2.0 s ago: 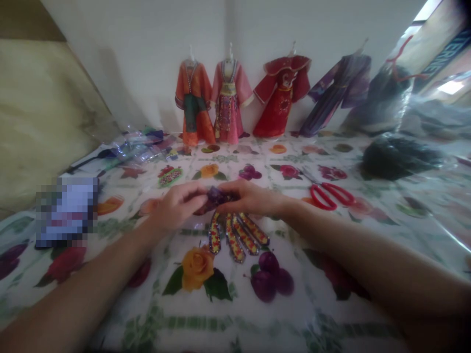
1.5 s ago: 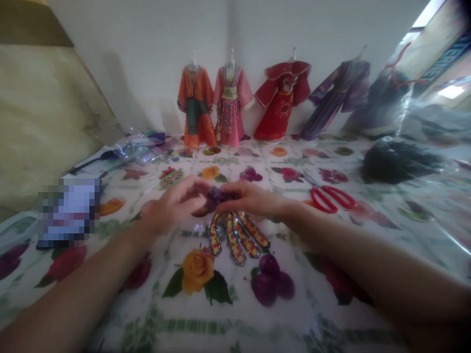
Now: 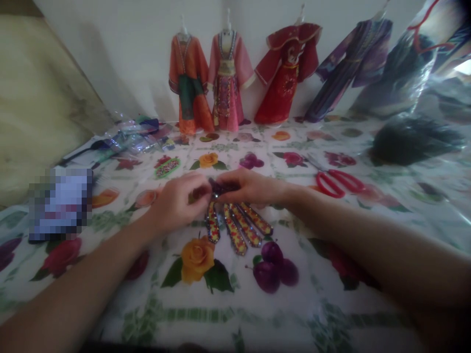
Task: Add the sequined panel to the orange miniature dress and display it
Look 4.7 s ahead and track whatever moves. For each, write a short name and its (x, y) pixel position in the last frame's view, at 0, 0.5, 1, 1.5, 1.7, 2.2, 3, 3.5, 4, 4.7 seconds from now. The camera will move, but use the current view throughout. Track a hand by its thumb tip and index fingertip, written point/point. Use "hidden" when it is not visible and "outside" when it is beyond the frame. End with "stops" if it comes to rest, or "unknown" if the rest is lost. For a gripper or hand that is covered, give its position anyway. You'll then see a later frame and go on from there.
left hand: (208, 196)/(208, 198) (209, 198)/(209, 199) (209, 197)/(209, 200) (207, 199)/(208, 202) (207, 201)/(207, 204) (207, 202)/(208, 204) (208, 200)/(207, 203) (209, 187)/(204, 186) (212, 190)/(211, 178) (208, 190)/(212, 177)
right hand: (219, 202)/(222, 198) (218, 200)/(222, 199) (219, 200)/(223, 201) (220, 201)/(221, 202) (221, 201)/(221, 203) (220, 197)/(222, 202) (217, 200)/(221, 201) (217, 194)/(220, 198) (215, 192)/(219, 196) (214, 188)/(218, 196)

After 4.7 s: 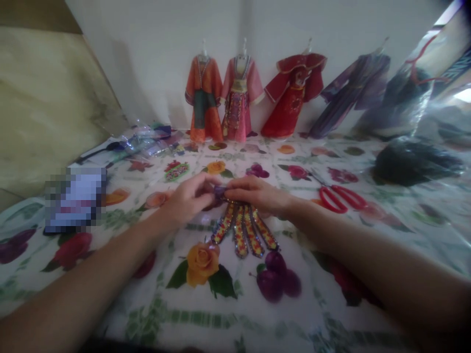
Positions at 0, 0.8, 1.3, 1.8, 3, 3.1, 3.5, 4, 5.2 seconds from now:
purple sash panel with sequined strips: (234, 211) (232, 212) (231, 213) (227, 204) (233, 208) (233, 208) (230, 206) (224, 203) (210, 192)
left hand: (217, 196)/(220, 184) (220, 194)/(217, 193) (214, 190)/(213, 193) (206, 184)/(206, 187) (212, 213)/(218, 214) (212, 217)/(217, 221) (211, 214)/(218, 220) (206, 210)/(212, 216) (194, 163)/(191, 165)
right hand: (223, 194)/(225, 202) (222, 199)/(230, 202) (221, 197)/(229, 201) (230, 179)/(233, 193) (241, 173)/(238, 167) (238, 177)/(236, 173) (237, 180)/(232, 182) (236, 202)/(216, 192) (234, 196)/(229, 194)

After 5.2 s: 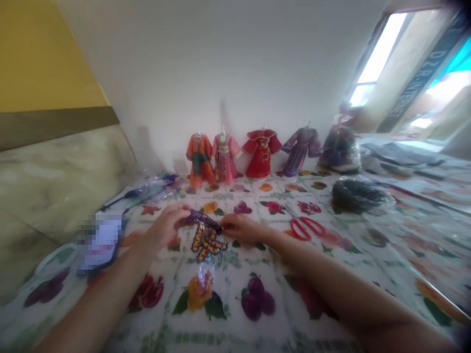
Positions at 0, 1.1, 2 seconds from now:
purple sash panel with sequined strips: (205, 231) (181, 210) (165, 209)
left hand: (193, 214)/(192, 214) (170, 189)/(174, 188) (158, 201)/(159, 202)
right hand: (224, 233)/(220, 231) (224, 202)/(227, 208) (195, 132)/(198, 128)

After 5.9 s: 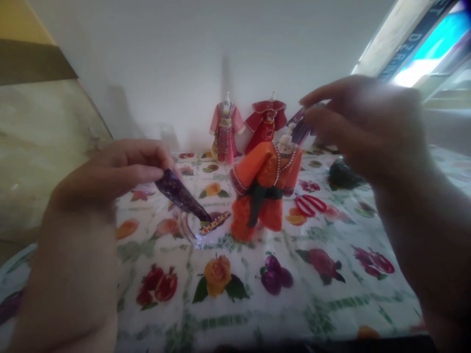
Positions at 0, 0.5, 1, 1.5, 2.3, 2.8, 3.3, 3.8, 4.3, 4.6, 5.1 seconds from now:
purple sash panel with sequined strips: hidden (204, 201) (243, 234) (251, 272) (270, 262) (279, 256) (278, 253) (268, 256) (267, 256) stops
loose sequined strip: (213, 224) (213, 224) (213, 224) (213, 224) (213, 224) (213, 224) (213, 224) (213, 224) (213, 224) (213, 224) (234, 255)
right hand: (307, 116)/(303, 110) (209, 223)/(204, 208) (247, 240)/(239, 234) (265, 267)/(257, 265) unknown

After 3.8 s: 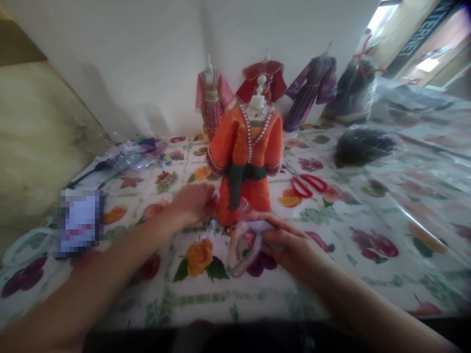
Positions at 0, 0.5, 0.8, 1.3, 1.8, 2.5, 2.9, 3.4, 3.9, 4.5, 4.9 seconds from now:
purple sash panel with sequined strips: (246, 238) (244, 239) (244, 240) (245, 242) (245, 243) (254, 246) (253, 247) (251, 247) (251, 247) (251, 244) (254, 243)
loose sequined strip: (199, 207) (199, 207) (199, 207) (220, 237) (200, 245) (233, 258) (233, 263) (232, 264) hidden hidden hidden
left hand: (216, 200)/(209, 201) (206, 201)/(203, 203) (198, 206)/(201, 204) (212, 243)/(212, 245) (219, 247)/(219, 252) (252, 238)/(246, 242) (254, 238)/(249, 240) (249, 233)/(247, 235) stops

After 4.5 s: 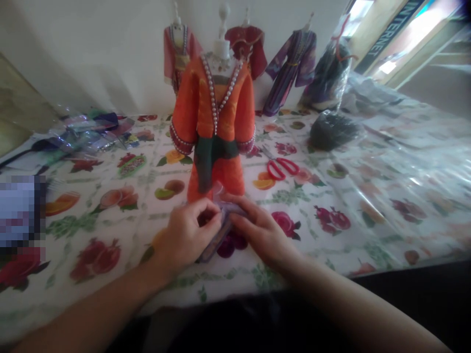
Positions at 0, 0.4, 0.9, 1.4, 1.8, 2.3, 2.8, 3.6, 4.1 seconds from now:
purple sash panel with sequined strips: (222, 226) (225, 225) (225, 224) (227, 226) (219, 230) (215, 250) (209, 247) (212, 244) (214, 243)
left hand: (222, 215)/(220, 219) (223, 215)/(221, 219) (224, 215)/(222, 220) (224, 217)/(223, 218) (206, 218)/(209, 215) (223, 234)/(218, 219) (206, 226)/(200, 224) (206, 224)/(203, 225) (204, 226)/(203, 228)
right hand: (230, 215)/(223, 198) (230, 212)/(222, 198) (231, 215)/(222, 199) (229, 212)/(223, 199) (231, 215)/(224, 197) (222, 237)/(208, 200) (215, 226)/(199, 206) (210, 226)/(211, 227) (211, 226)/(214, 227)

